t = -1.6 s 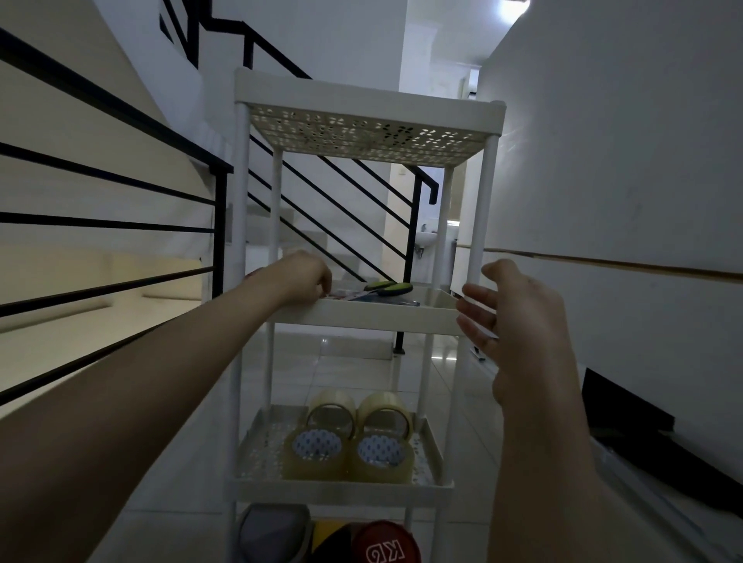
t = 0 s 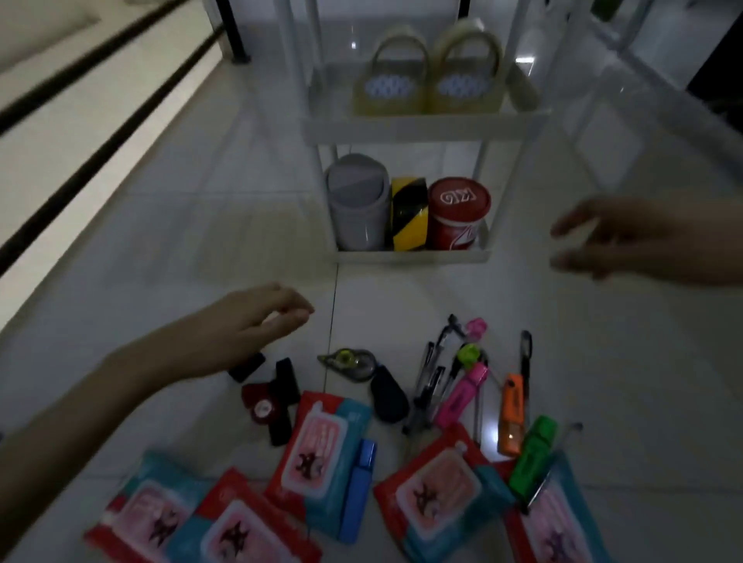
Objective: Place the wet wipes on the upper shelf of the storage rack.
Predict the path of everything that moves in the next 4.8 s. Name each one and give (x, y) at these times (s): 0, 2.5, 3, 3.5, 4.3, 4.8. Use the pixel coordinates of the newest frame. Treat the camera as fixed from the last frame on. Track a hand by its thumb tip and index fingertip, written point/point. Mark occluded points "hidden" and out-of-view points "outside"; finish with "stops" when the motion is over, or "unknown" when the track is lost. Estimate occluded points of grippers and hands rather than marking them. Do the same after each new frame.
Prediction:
red and teal wet wipes pack: (555, 520) (579, 561) (570, 541) (439, 520) (381, 490) (387, 495)
red and teal wet wipes pack: (441, 493) (441, 493) (441, 493) (446, 484) (452, 471) (450, 463)
left hand: (317, 311)/(322, 317) (144, 535)/(134, 486) (395, 516)/(384, 461) outside/(459, 528) (407, 525)/(391, 478) (389, 487)/(394, 472)
right hand: (525, 252)/(536, 246) (576, 522)/(575, 529) (541, 527)/(550, 514) (453, 493)/(444, 489) (441, 494)/(473, 481) (426, 488)/(458, 471)

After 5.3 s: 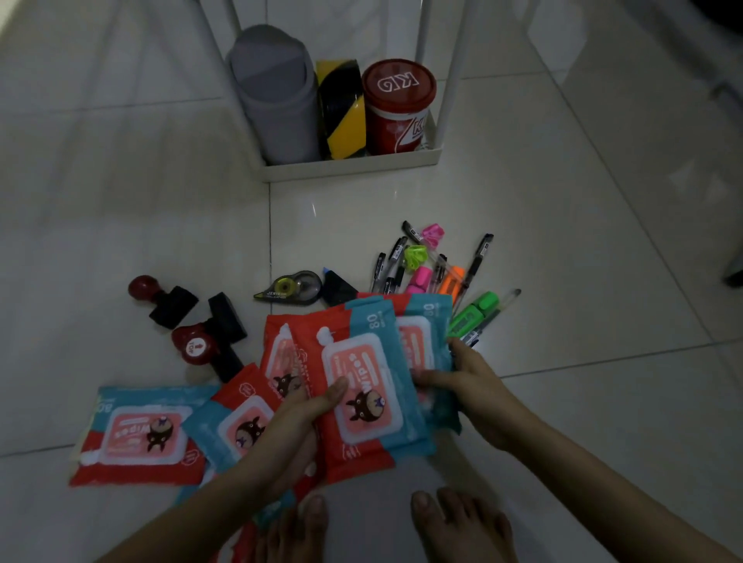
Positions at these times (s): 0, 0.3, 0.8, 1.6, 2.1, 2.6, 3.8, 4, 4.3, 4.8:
red and teal wet wipes pack: (363, 389) (408, 390) (682, 184) (400, 291) (390, 301) hidden hidden hidden hidden hidden
red and teal wet wipes pack: (284, 354) (284, 354) (302, 373) (308, 358) (307, 287) (326, 334) hidden hidden hidden hidden
red and teal wet wipes pack: (238, 427) (238, 427) (238, 427) (238, 427) (238, 427) (238, 427) (285, 329) (297, 333) (308, 324) (316, 318)
red and teal wet wipes pack: (226, 534) (226, 534) (226, 534) (226, 534) (226, 534) (226, 534) (226, 534) (226, 534) (231, 508) (234, 506)
left hand: (349, 387)/(358, 365) (395, 382)/(398, 351) (314, 380)/(302, 389) (312, 371)/(289, 331) (295, 273)/(304, 266) (245, 375)/(242, 409) (237, 327)/(224, 326) (199, 328)/(226, 361) (244, 494)/(210, 433) (255, 482)/(181, 415)
right hand: (408, 372)/(414, 347) (393, 391)/(408, 345) (608, 233)/(605, 197) (392, 290)/(394, 285) (365, 287)/(356, 276) (323, 322)/(315, 323) (275, 336)/(262, 321) (287, 354)/(280, 336) (297, 340)/(293, 333) (306, 329)/(304, 320)

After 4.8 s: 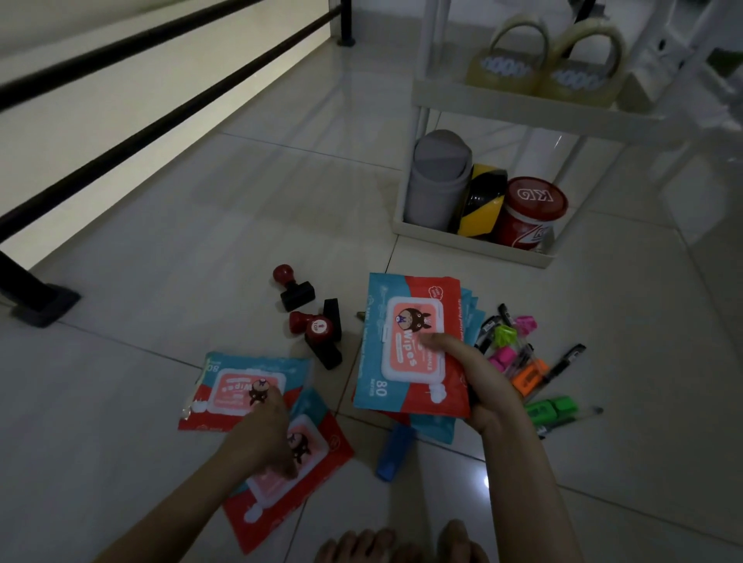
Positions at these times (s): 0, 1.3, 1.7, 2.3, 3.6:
red and teal wet wipes pack: (288, 468) (405, 337) (436, 334) (445, 342) hidden
red and teal wet wipes pack: (241, 392) (241, 392) (250, 399) (251, 427) (513, 311)
left hand: (299, 464)/(269, 379) (405, 311)/(376, 309) (263, 373)/(252, 346) (250, 417)/(255, 394) (501, 314)/(456, 284)
right hand: (412, 343)/(412, 336) (424, 321)/(398, 315) (439, 336)/(429, 320) (439, 339)/(438, 328) (474, 314)/(496, 281)

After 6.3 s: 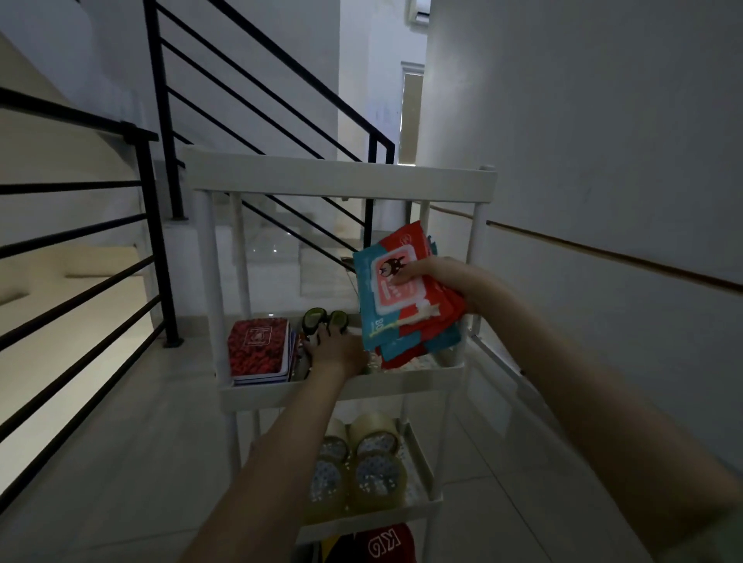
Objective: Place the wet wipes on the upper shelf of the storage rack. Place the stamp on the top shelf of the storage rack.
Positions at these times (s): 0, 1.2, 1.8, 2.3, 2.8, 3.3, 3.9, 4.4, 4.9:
red and teal wet wipes pack: (404, 288) (403, 322) (395, 319) (397, 323) (396, 318) (393, 316) (395, 320) (399, 347) hidden
left hand: (369, 350)/(359, 328) (379, 317)/(378, 306) (389, 319)/(378, 305) (374, 312)/(379, 311) (378, 321)/(376, 303) (382, 316)/(373, 305) (365, 332)/(351, 321) outside outside
right hand: (392, 284)/(398, 281) (380, 310)/(409, 300) (368, 310)/(396, 302) (393, 338)/(375, 305) (415, 364)/(383, 312) (424, 355)/(380, 301) (412, 375)/(381, 304) outside/(437, 529) outside

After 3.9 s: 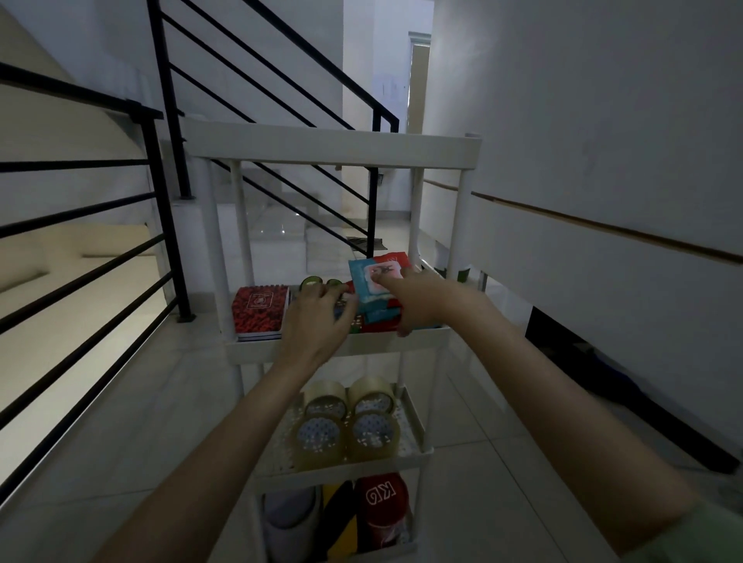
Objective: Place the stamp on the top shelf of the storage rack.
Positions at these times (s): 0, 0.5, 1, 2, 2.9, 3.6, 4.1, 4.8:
left hand: (355, 292)/(344, 285) outside outside outside outside outside outside outside
right hand: (398, 332)/(372, 268) outside/(420, 469) outside outside outside outside outside outside

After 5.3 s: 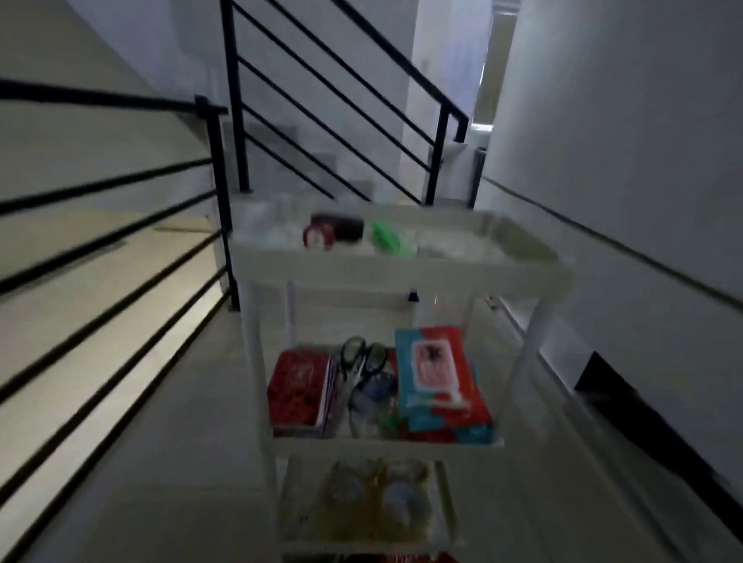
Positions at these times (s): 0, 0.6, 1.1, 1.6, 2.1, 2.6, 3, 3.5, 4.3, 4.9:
black stamp with red handle: outside (334, 58) (294, 214) (285, 227) (279, 230) stops
black stamp with red handle: outside outside outside outside (394, 76) (395, 140) (366, 164) (351, 199) (320, 202) (314, 199)
black stamp with red handle: outside outside outside outside (438, 63) (434, 130) (401, 157) (382, 192) (350, 203) (345, 209)
black stamp with red handle: (331, 231) (331, 231) (331, 231) (331, 231) (331, 231) (350, 252) (335, 232) (337, 210) hidden hidden

